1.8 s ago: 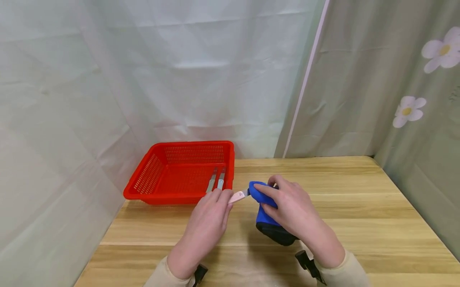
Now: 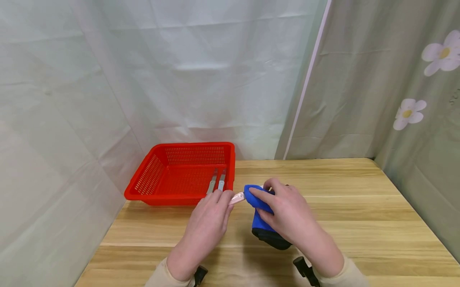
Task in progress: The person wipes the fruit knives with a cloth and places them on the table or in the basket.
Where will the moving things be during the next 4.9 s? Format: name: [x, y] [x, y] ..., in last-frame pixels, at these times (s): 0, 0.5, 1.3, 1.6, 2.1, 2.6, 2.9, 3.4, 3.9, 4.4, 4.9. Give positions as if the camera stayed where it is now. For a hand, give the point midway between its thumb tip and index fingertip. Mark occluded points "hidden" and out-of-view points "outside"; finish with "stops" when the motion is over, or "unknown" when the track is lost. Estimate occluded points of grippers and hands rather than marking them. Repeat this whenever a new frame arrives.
blue and black cloth: [264, 218] [265, 218] [278, 211] [280, 210] [283, 208] [278, 211] [275, 212] [272, 213] [267, 219] [266, 222] [272, 217]
right hand: [246, 201] [245, 202] [260, 193] [264, 191] [267, 188] [262, 192] [258, 194] [254, 196] [247, 204] [246, 207] [253, 201]

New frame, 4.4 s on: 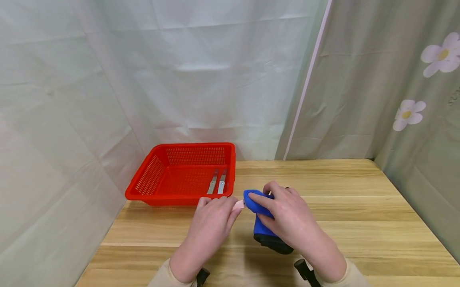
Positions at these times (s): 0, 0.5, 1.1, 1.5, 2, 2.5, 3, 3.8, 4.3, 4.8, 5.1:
pink-handled fruit knife: [240, 204] [244, 202] [243, 200] [242, 199] [240, 201] [242, 200] [242, 199] [239, 195] [232, 197] [220, 188] hidden
blue and black cloth: [266, 222] [272, 217] [282, 213] [280, 211] [265, 221] [267, 220] [275, 215] [282, 212] [285, 218] [283, 221] hidden
left hand: [232, 211] [231, 209] [228, 210] [227, 210] [229, 209] [230, 209] [228, 207] [224, 206] [216, 205] [204, 200] unknown
right hand: [246, 207] [254, 200] [265, 194] [262, 194] [245, 208] [248, 206] [258, 198] [266, 193] [268, 198] [265, 202] unknown

